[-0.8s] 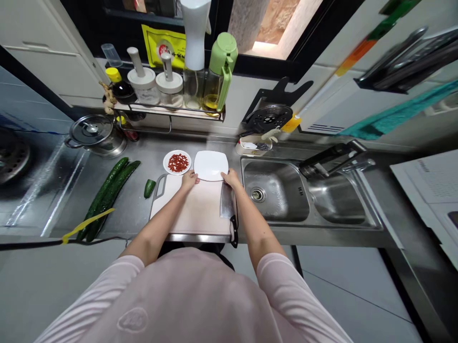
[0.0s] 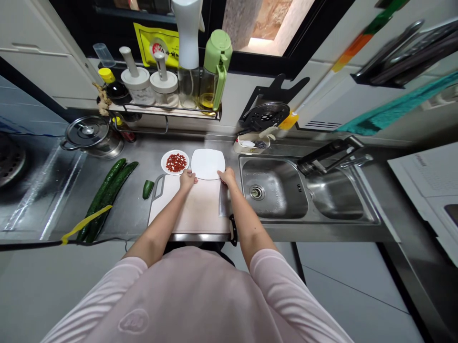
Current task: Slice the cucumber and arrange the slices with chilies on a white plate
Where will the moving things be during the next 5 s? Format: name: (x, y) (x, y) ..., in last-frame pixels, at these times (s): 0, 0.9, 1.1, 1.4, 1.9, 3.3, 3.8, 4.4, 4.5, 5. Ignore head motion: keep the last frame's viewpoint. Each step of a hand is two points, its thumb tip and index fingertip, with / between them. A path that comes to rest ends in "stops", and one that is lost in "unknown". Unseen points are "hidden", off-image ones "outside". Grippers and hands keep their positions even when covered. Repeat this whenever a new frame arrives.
short cucumber piece: (148, 190) (148, 190) (148, 190) (148, 190) (148, 190) (148, 190) (148, 187) (149, 187) (154, 188) (181, 201)
left hand: (195, 173)/(193, 172) (194, 173)/(192, 172) (195, 173)/(192, 172) (195, 174)/(192, 172) (195, 173)/(192, 171) (163, 185)/(159, 182) (153, 189)/(143, 183) (151, 190)/(146, 184) (156, 191)/(152, 185) (182, 205)/(184, 197)
right hand: (219, 172)/(224, 171) (218, 171)/(222, 174) (218, 171)/(222, 174) (218, 171)/(223, 173) (218, 175)/(226, 173) (229, 211)/(235, 207) (227, 211)/(233, 207) stops

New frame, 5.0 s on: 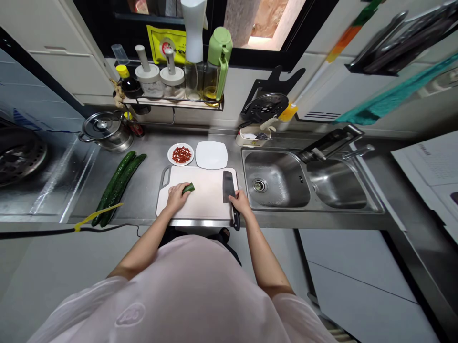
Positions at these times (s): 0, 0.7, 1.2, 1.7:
black-handled cleaver: (230, 194) (210, 186) (195, 186) (196, 186)
right hand: (231, 196)/(234, 194) (214, 195)/(212, 193) (203, 197)/(202, 195) (202, 197)/(201, 196)

